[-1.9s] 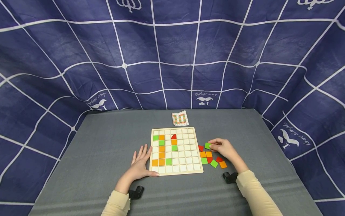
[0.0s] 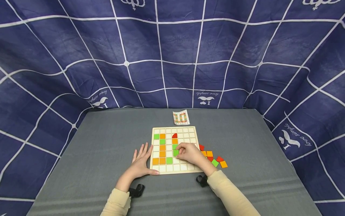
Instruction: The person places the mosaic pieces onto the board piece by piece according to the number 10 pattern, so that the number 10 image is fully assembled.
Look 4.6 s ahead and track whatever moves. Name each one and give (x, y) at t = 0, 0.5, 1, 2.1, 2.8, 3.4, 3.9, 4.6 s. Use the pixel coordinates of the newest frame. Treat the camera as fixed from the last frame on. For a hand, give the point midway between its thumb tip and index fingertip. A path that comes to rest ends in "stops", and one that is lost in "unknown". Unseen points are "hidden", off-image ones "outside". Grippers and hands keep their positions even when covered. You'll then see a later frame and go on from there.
red quarter-circle tile: (202, 148) (202, 148) (202, 148) (202, 148) (202, 147) (202, 144) (187, 147) (176, 159)
right hand: (174, 156) (173, 156) (177, 152) (200, 147) (200, 149) (200, 146) (185, 148) (174, 161)

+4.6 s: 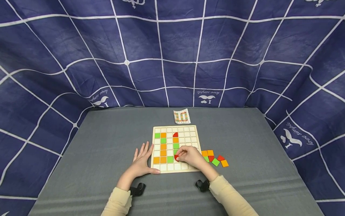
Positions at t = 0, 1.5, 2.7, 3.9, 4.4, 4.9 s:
orange square tile: (210, 152) (210, 152) (210, 152) (211, 153) (208, 150) (195, 152)
right hand: (174, 160) (175, 161) (209, 150) (208, 157) (207, 151) (193, 153)

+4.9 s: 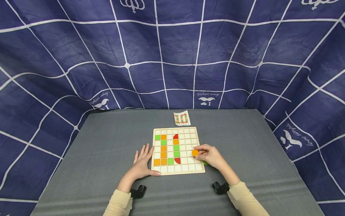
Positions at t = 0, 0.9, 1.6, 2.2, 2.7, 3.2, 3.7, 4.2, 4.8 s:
orange square tile: (195, 153) (184, 160) stops
red quarter-circle tile: (220, 160) (220, 160) (220, 160) (220, 160) (220, 160) (221, 160) (221, 160) (221, 157) (208, 152)
right hand: (193, 154) (182, 162) (184, 160) (208, 148) (219, 159) (219, 163) (220, 163) (221, 161) (208, 153)

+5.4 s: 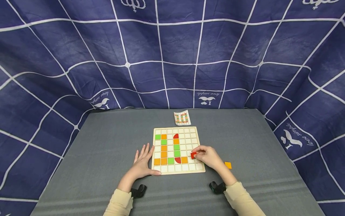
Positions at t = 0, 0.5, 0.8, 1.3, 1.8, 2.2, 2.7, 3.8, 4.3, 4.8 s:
orange square tile: (228, 165) (228, 165) (228, 165) (228, 165) (228, 165) (228, 165) (227, 164) (229, 165) (226, 160) (213, 149)
right hand: (192, 157) (190, 160) (189, 160) (188, 159) (204, 147) (216, 150) (225, 162) (226, 169) (225, 163) (213, 149)

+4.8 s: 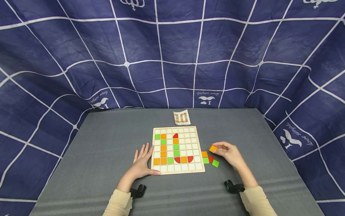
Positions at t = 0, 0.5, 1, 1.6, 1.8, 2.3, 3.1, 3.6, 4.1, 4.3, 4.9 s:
orange square tile: (213, 149) (198, 145) (191, 150) (190, 153) stops
right hand: (212, 149) (198, 145) (189, 150) (188, 153) (188, 153) (198, 144) (213, 155) (214, 166) (214, 166) (215, 167) (215, 160)

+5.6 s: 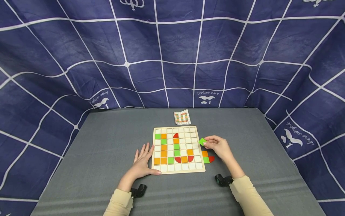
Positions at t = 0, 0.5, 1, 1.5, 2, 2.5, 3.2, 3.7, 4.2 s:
green square tile: (202, 142) (194, 140) (189, 143) (189, 146) stops
right hand: (203, 143) (194, 140) (189, 142) (188, 145) (188, 145) (198, 141) (203, 152) (204, 157) (205, 158)

